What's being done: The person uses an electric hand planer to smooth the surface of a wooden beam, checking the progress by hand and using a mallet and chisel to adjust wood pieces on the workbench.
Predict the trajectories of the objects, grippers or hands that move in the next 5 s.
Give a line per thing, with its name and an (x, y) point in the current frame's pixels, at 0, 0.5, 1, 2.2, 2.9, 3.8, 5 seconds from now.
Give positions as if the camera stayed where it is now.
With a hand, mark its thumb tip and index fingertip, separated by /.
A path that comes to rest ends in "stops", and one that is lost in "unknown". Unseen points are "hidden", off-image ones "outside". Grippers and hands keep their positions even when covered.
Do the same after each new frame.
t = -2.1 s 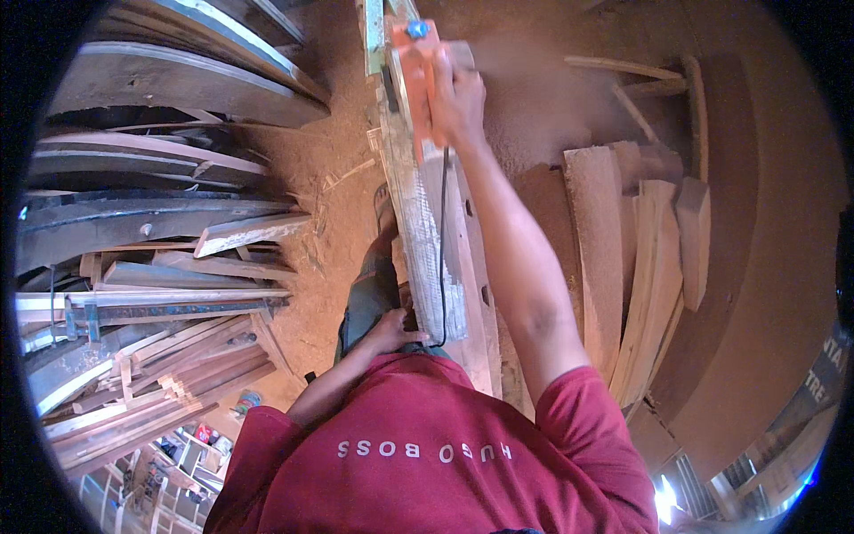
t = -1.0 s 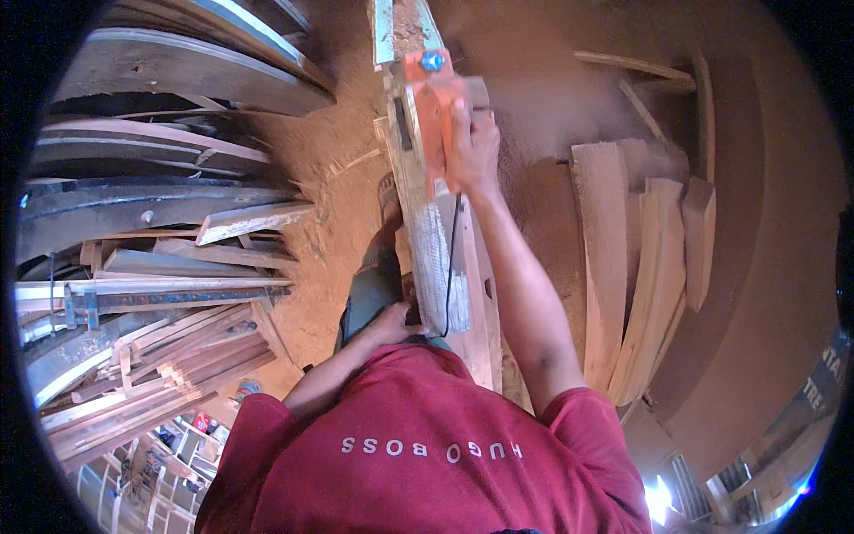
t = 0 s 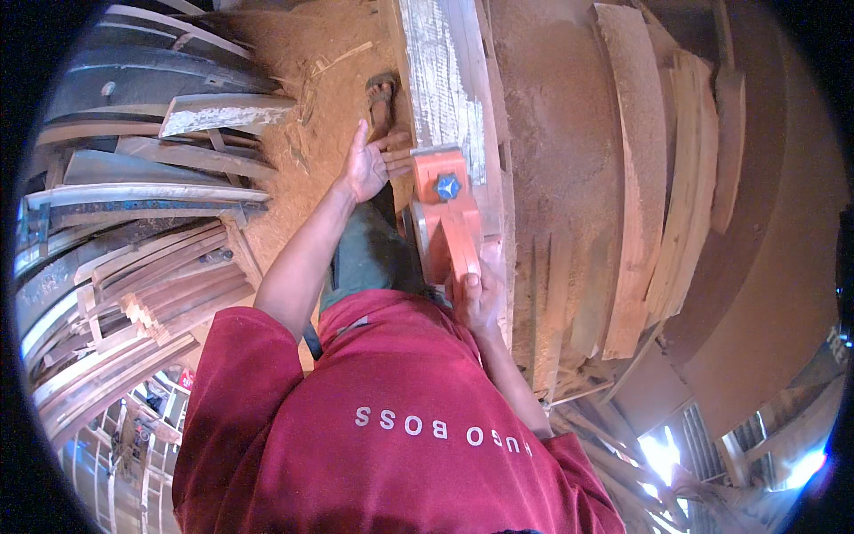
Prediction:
orange electric hand planer: (448, 220) (438, 110) (442, 165) (438, 79) (430, 60) (451, 202) outside
short wooden beam with white paint traces: (440, 73) (441, 16) (442, 54) outside outside (448, 61) (437, 75)
left hand: (362, 120)/(408, 139) (362, 127)/(411, 140) (365, 133)/(410, 151) (363, 130)/(412, 148) (369, 139)/(416, 161) (365, 133)/(412, 155) (412, 181)/(410, 158)
right hand: (468, 271)/(455, 271) (458, 106)/(454, 118) (466, 188)/(456, 199) (462, 68)/(452, 86) (469, 57)/(455, 83) (471, 248)/(463, 251) outside

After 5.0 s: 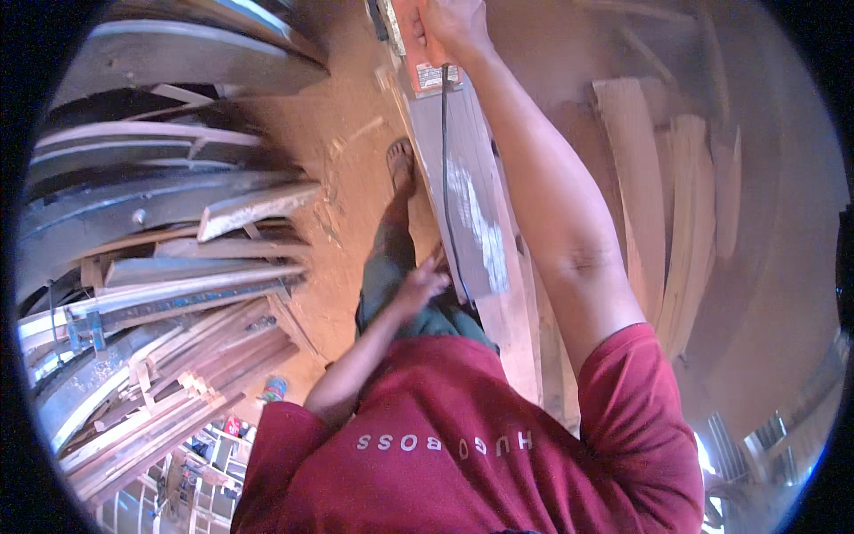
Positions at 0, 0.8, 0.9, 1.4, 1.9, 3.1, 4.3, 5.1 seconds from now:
orange electric hand planer: (420, 29) (483, 226) (482, 196) (441, 22) (500, 272) (482, 29) (489, 110) outside
short wooden beam with white paint traces: (451, 167) (432, 116) (425, 94) (453, 179) (432, 142) (460, 176) (417, 67) (445, 151)
left hand: (444, 273)/(438, 247) (420, 243)/(425, 230) (439, 262)/(432, 240) (456, 289)/(452, 264) (414, 237)/(422, 230) (459, 278)/(452, 259) (459, 260)/(444, 234) (455, 242)/(441, 213)
right hand: outside (511, 258)/(498, 262) (505, 223)/(492, 217) outside (520, 302)/(511, 294) outside (512, 136)/(499, 152) outside

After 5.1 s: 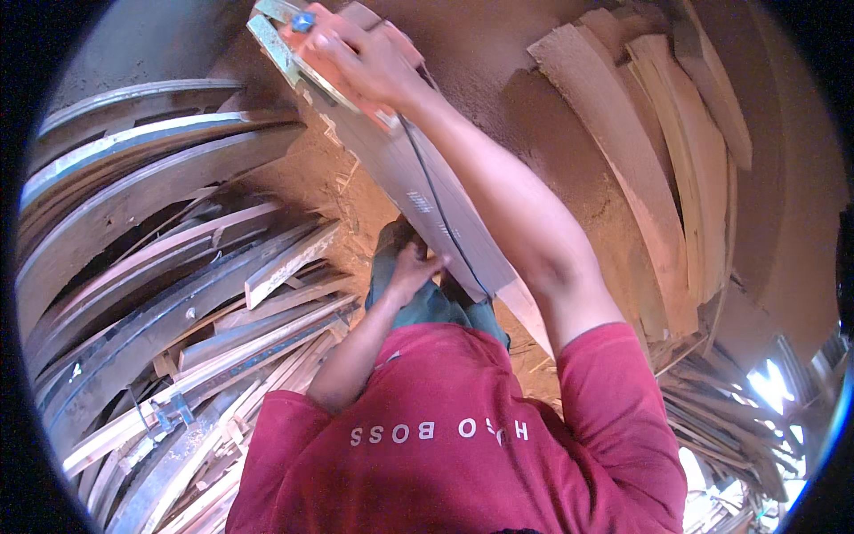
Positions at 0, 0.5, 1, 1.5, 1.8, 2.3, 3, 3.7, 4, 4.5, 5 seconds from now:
orange electric hand planer: (344, 60) (606, 327) (621, 365) (620, 368) (622, 356) (615, 341) (607, 334) (608, 332) (605, 344) (569, 332) (491, 309)
short wooden beam with white paint traces: (411, 180) (396, 162) (535, 190) (436, 192) (414, 176) (404, 199) (380, 324) (395, 332) (414, 308) (420, 189) (422, 180)
left hand: (446, 257)/(430, 233) (402, 133)/(326, 130) (461, 246)/(495, 180) (405, 218)/(467, 201) (395, 204)/(410, 169) (430, 270)/(435, 253) (356, 380)/(372, 331) (370, 380)/(389, 335) (368, 367)/(392, 317) (442, 262)/(447, 248) (376, 160)/(356, 135)
right hand: (332, 46)/(338, 47) (626, 343)/(610, 352) (642, 381)/(623, 383) (641, 386)/(621, 386) (642, 372)/(624, 371) (642, 354)/(623, 356) (633, 342)/(617, 347) (636, 337)/(622, 349) (632, 346)/(616, 355) (585, 350)/(578, 355) (504, 343)/(503, 326)

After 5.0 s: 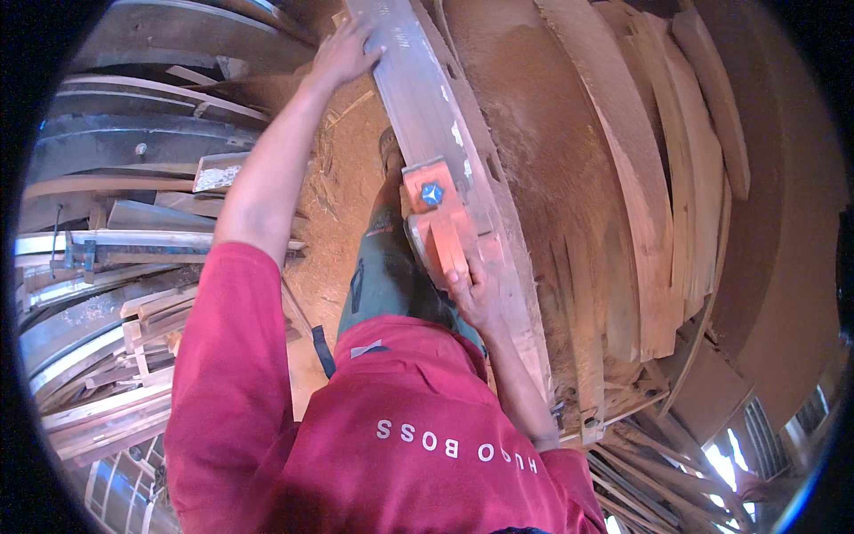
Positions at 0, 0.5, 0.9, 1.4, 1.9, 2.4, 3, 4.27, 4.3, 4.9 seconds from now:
orange electric hand planer: (446, 227) (435, 202) (410, 124) (433, 200) (412, 77) (472, 212) (454, 177) (452, 243) (451, 243) (399, 100)
short wooden beam with white paint traces: (416, 83) (411, 73) (403, 53) (399, 66) (405, 57) (405, 66) (402, 66) (421, 74) (420, 74) (375, 14)
left hand: (381, 45)/(373, 21) (382, 41)/(384, 20) (388, 28)/(379, 24) (388, 22)/(371, 28) (363, 14)/(357, 7) (363, 44)/(357, 7) (357, 46)/(347, 5) outside/(364, 5) outside/(365, 4) (349, 26)/(359, 11)
right hand: (450, 272)/(453, 259) (433, 239)/(440, 225) (406, 141)/(427, 106) (435, 242)/(439, 231) (410, 78)/(419, 63) (487, 247)/(483, 245) (470, 215)/(471, 206) (457, 291)/(460, 276) (456, 291)/(459, 279) (403, 120)/(409, 124)

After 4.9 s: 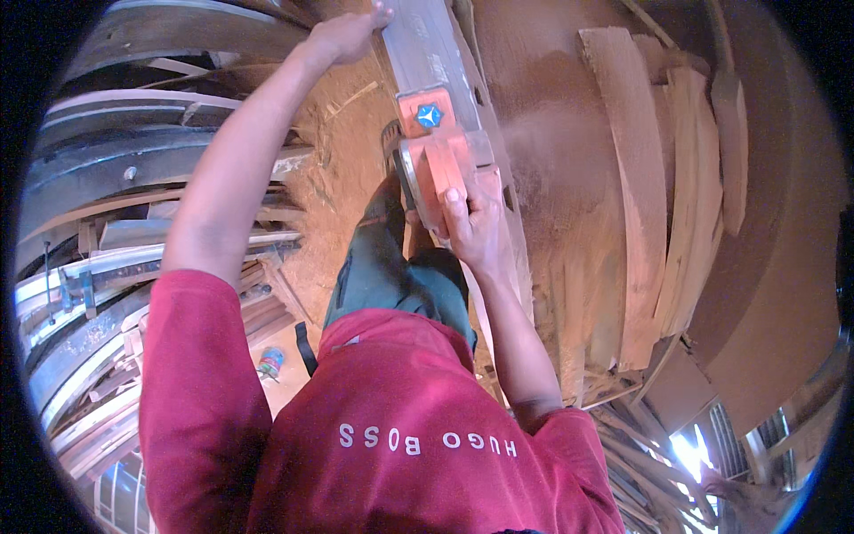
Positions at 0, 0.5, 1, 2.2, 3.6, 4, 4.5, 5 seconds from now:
orange electric hand planer: (440, 160) (414, 30) outside (478, 146) (562, 254) (585, 341) (573, 323) (565, 322)
short wooden beam with white paint traces: (427, 64) (431, 96) (431, 96) (439, 65) (445, 142) (546, 456) (565, 415) (549, 379)
left hand: (374, 40)/(385, 20) (421, 196)/(410, 175) (423, 195)/(419, 183) (428, 210)/(432, 201) (457, 236)/(452, 227) (396, 244)/(434, 208) (385, 273)/(440, 183) (396, 287)/(449, 200)
right hand: (447, 190)/(446, 183) (414, 26)/(422, 43) outside (498, 157)/(485, 167) (586, 263)/(582, 262) (606, 356)/(589, 359) (590, 345)/(580, 347) (587, 345)/(576, 338)

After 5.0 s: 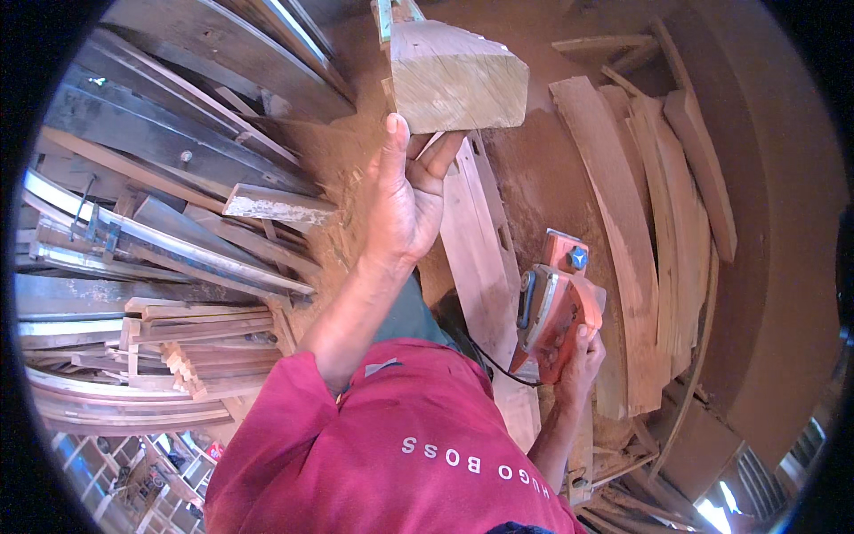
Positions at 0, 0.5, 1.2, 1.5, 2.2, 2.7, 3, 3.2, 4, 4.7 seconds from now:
orange electric hand planer: (556, 310) (550, 299) (487, 279) (482, 263) (441, 90) (439, 38) (447, 128) (475, 260) (447, 122) (441, 256)
short wooden beam with white paint traces: (454, 75) (448, 142) (447, 163) (442, 157) (441, 183) (445, 164) (436, 194) (438, 171) (445, 192) (444, 164)
left hand: (388, 119)/(426, 101) (425, 204)/(439, 209) (408, 226)/(425, 232) (408, 228)/(424, 235) (440, 255)/(423, 225) (442, 259)/(429, 226) (413, 219)/(423, 222) (407, 215)/(418, 220) (402, 211)/(420, 219) (391, 203)/(425, 219)
right hand: (581, 328)/(571, 332) (570, 327)/(557, 338) (501, 312)/(493, 306) (494, 296)/(487, 300) (452, 72)/(450, 95) outside (463, 110)/(457, 114) (489, 286)/(485, 287) (452, 93)/(452, 105) (446, 290)/(448, 286)

